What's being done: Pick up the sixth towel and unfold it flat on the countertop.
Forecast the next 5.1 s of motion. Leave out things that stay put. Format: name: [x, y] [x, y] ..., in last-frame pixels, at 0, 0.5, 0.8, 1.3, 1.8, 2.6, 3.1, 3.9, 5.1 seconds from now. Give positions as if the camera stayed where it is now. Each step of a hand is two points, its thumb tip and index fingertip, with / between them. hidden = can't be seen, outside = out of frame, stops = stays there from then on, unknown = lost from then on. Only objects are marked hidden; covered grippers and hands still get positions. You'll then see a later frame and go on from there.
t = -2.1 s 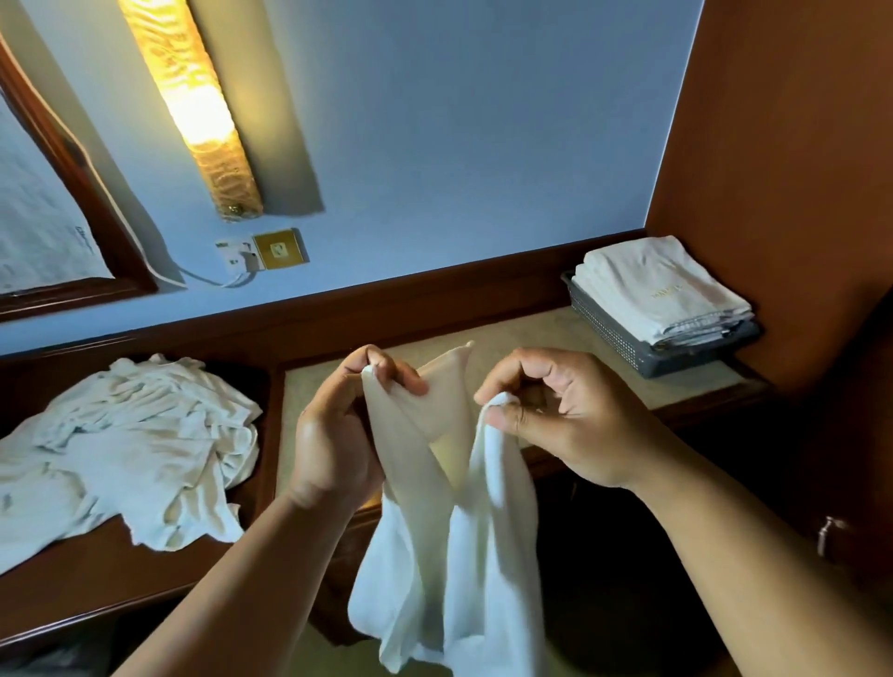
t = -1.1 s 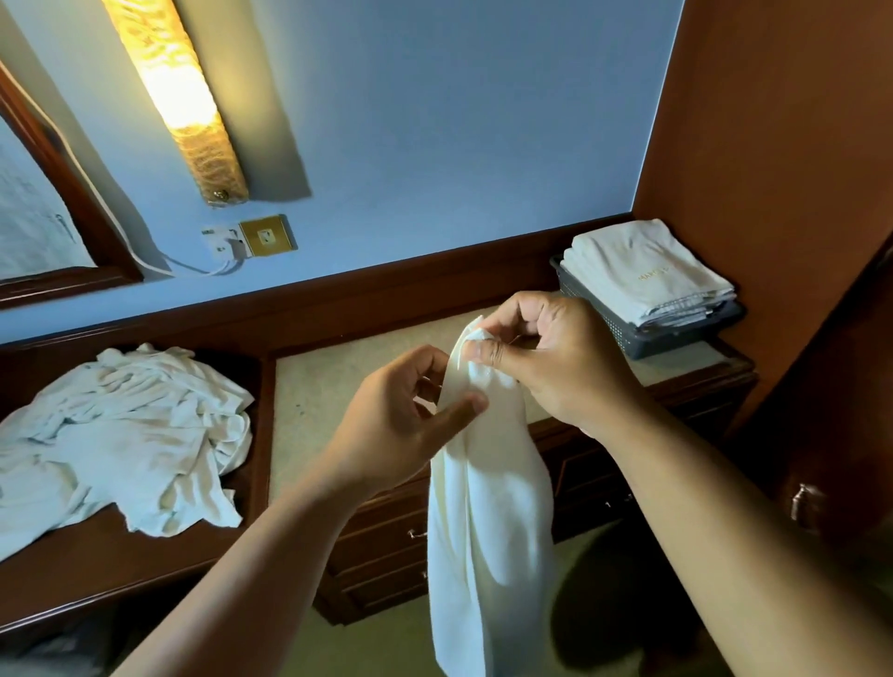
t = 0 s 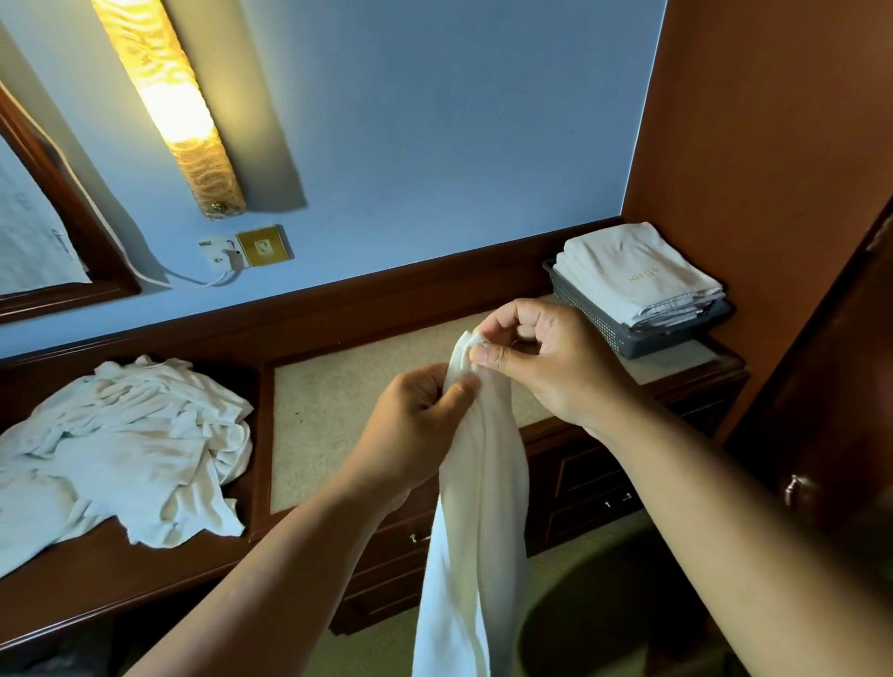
white towel: [477, 523] [468, 525] [479, 490] [472, 456] [431, 489] [459, 484] [458, 522] [433, 535] [339, 487]
left hand: [479, 370]/[483, 401] [419, 311]/[448, 358] [458, 384]/[482, 386] [456, 337]/[452, 363] [456, 344]/[456, 353] [429, 442]/[421, 448] [466, 483]/[465, 464] [396, 541]/[396, 555] [299, 534]/[286, 543]
right hand: [472, 354]/[474, 339] [467, 389]/[463, 389] [499, 358]/[479, 353] [503, 333]/[489, 311] [485, 333]/[484, 312] [462, 339]/[479, 331] [459, 385]/[477, 381] [456, 375]/[472, 375] [302, 359]/[340, 367]

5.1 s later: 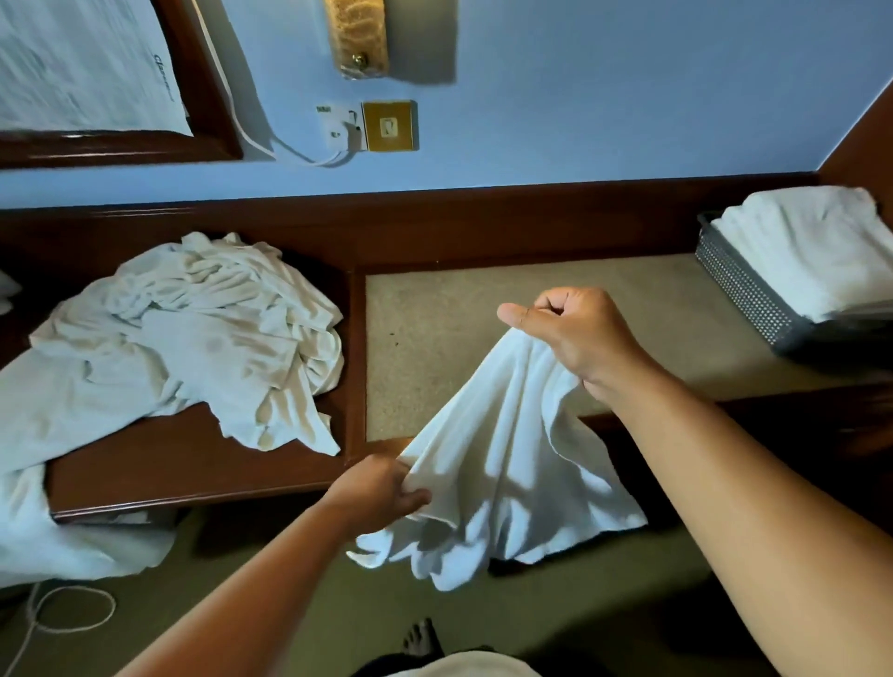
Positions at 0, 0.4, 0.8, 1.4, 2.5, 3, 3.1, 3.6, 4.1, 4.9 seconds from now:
white towel: [502, 468] [492, 449] [395, 503] [400, 480] [524, 473] [583, 403] [581, 382] [552, 326] [544, 296] [527, 324]
left hand: [426, 492]/[406, 493] [354, 485]/[337, 490] [400, 451]/[377, 477] [339, 468]/[327, 462] [392, 394]/[394, 390] [354, 346]/[351, 349] [357, 316]/[354, 321] [393, 222]/[375, 222] [401, 216]/[394, 220] [572, 333]/[564, 316]
right hand: [503, 309]/[554, 332] [601, 312]/[635, 346] [431, 494]/[419, 401] [433, 428]/[461, 437] [646, 441]/[648, 426] [711, 298]/[711, 291] [711, 270]/[709, 263] [663, 198]/[664, 209] [626, 211]/[630, 215] [653, 320]/[668, 321]

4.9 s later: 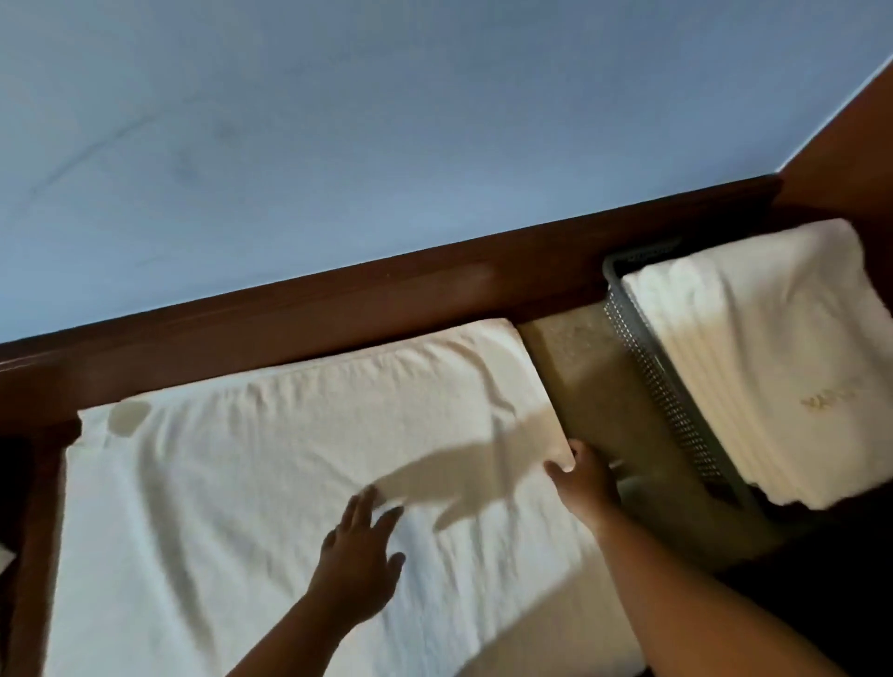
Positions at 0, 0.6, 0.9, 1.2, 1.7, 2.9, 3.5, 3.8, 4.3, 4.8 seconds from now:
white towel: [335, 530] [375, 562] [349, 582] [376, 583] [310, 595] [221, 554] [205, 593] [212, 604] [297, 623] [328, 571]
left hand: [405, 550]/[399, 497] [530, 671]/[531, 615] outside/[444, 646] outside outside [80, 448]/[75, 448] [69, 549]/[37, 558] outside outside [318, 658]/[303, 593]
right hand: [541, 469]/[566, 454] [658, 641]/[658, 619] [614, 669]/[604, 615] outside/[483, 654] outside [148, 497]/[140, 469] [137, 518]/[121, 475] outside/[68, 671] outside/[193, 667] [431, 613]/[413, 542]

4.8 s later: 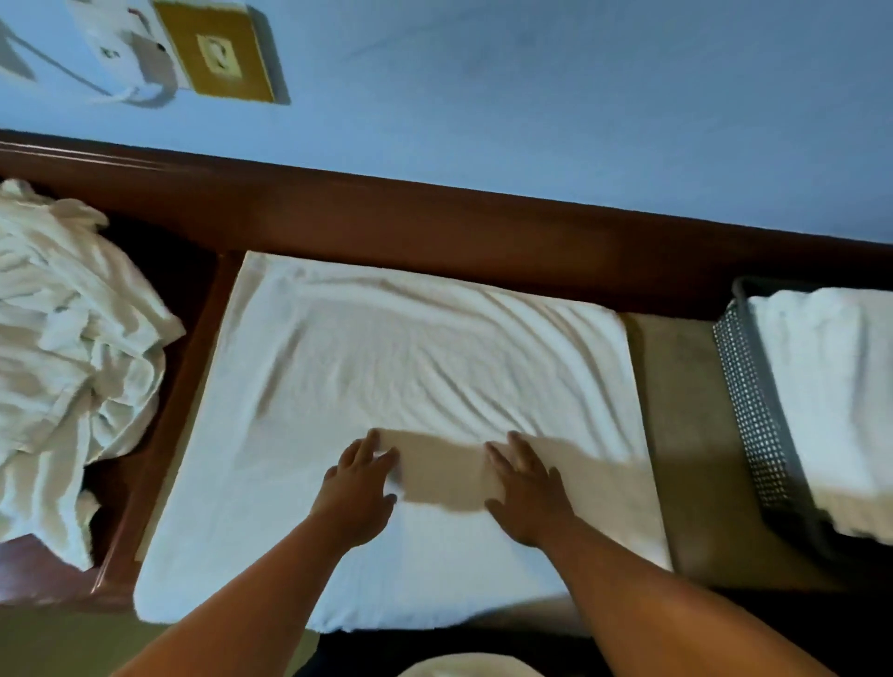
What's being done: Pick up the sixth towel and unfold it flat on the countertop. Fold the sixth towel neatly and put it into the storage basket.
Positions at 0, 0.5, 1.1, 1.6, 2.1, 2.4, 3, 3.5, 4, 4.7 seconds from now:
white towel: [419, 433] [436, 410] [450, 401] [441, 426] [418, 435] [365, 439] [372, 468] [491, 477] [515, 457] [484, 541]
left hand: [395, 491]/[394, 441] [514, 386]/[512, 343] [541, 361]/[543, 319] [386, 421]/[358, 378] [212, 548]/[168, 517] [196, 527]/[168, 502] [234, 570]/[226, 559] [483, 668]/[493, 632] [384, 654]/[359, 639] outside
right hand: [491, 498]/[490, 441] [578, 348]/[603, 325] [617, 311]/[634, 309] [517, 449]/[525, 405] [398, 503]/[389, 453] [257, 503]/[215, 470] [269, 376]/[272, 381] [537, 407]/[521, 380] [471, 667]/[498, 647] outside

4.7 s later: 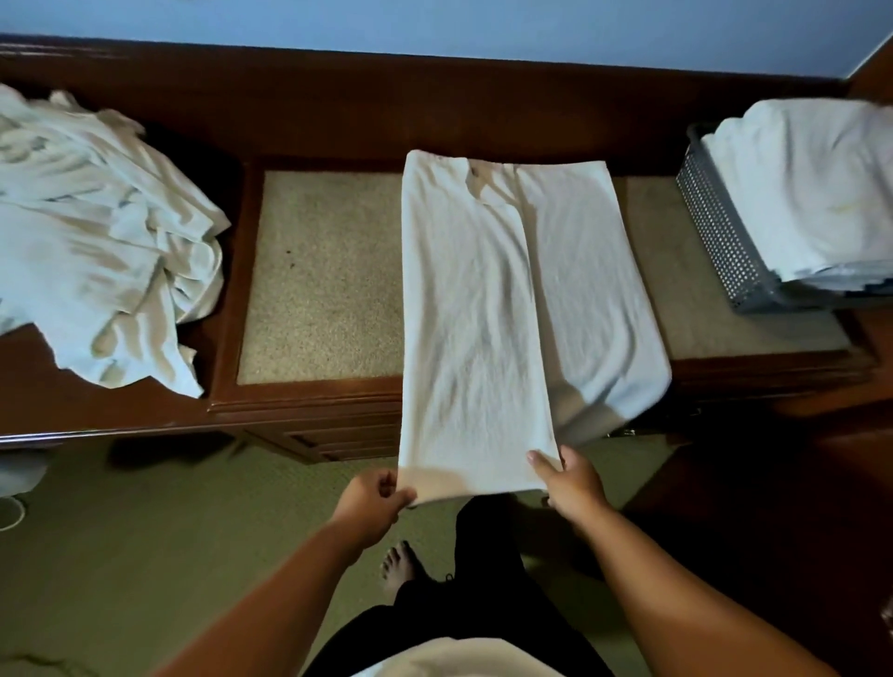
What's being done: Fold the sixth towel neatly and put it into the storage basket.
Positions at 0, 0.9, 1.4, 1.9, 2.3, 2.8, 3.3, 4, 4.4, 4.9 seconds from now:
white towel: [519, 318] [534, 289] [535, 282] [521, 260] [523, 258] [527, 280] [531, 291] [470, 308] [469, 301] [475, 297]
left hand: [411, 491]/[406, 492] [413, 407]/[405, 377] [445, 377]/[428, 339] [464, 225]/[428, 199] [469, 209]/[434, 183] [481, 344]/[469, 299] [475, 356]/[471, 333] [348, 405]/[347, 371] [386, 427]/[390, 402] [464, 416]/[474, 381]
right hand: [530, 454]/[535, 458] [521, 434]/[517, 406] [486, 347]/[487, 320] [475, 206]/[495, 192] [494, 196]/[508, 180] [591, 337]/[609, 310] [626, 367]/[640, 363] [403, 445]/[400, 399] [519, 444]/[515, 434] [537, 479]/[535, 455]

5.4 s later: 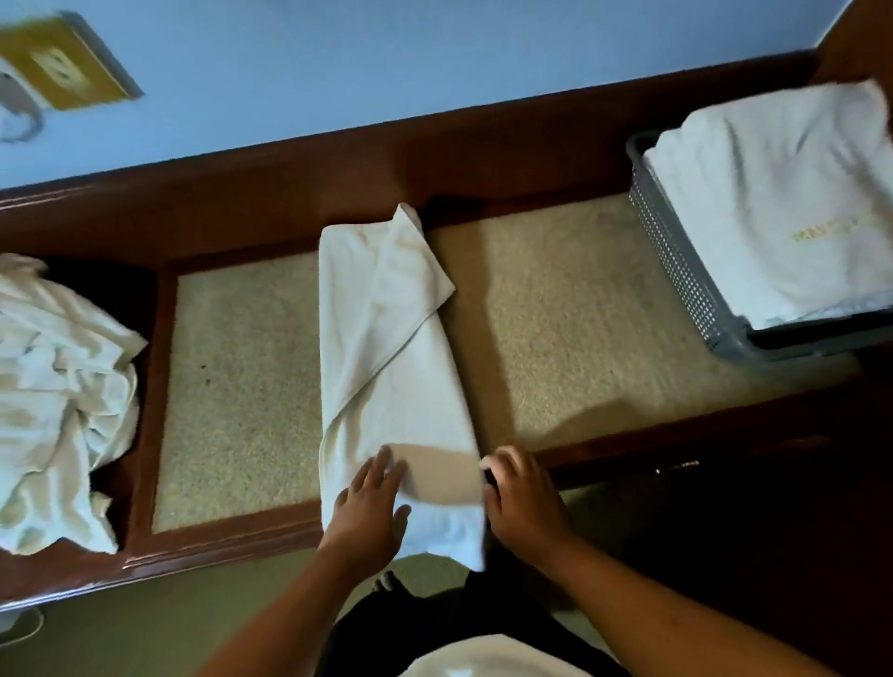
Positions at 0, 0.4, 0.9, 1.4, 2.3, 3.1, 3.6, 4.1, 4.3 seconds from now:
white towel: [395, 384] [389, 380] [389, 361] [385, 348] [387, 349] [390, 375] [389, 418] [375, 488] [373, 506]
left hand: [408, 499]/[399, 453] [405, 508]/[394, 464] [367, 430]/[370, 389] [354, 321]/[355, 280] [345, 264]/[326, 235] [365, 548]/[349, 491] [377, 575]/[373, 578] [330, 666]/[333, 662] outside
right hand: [488, 490]/[485, 475] [457, 480]/[453, 456] [432, 416]/[416, 387] [402, 294]/[413, 259] [410, 279]/[414, 238] [479, 521]/[449, 487] [456, 522]/[468, 530] [446, 636]/[453, 647] [465, 647]/[461, 655]

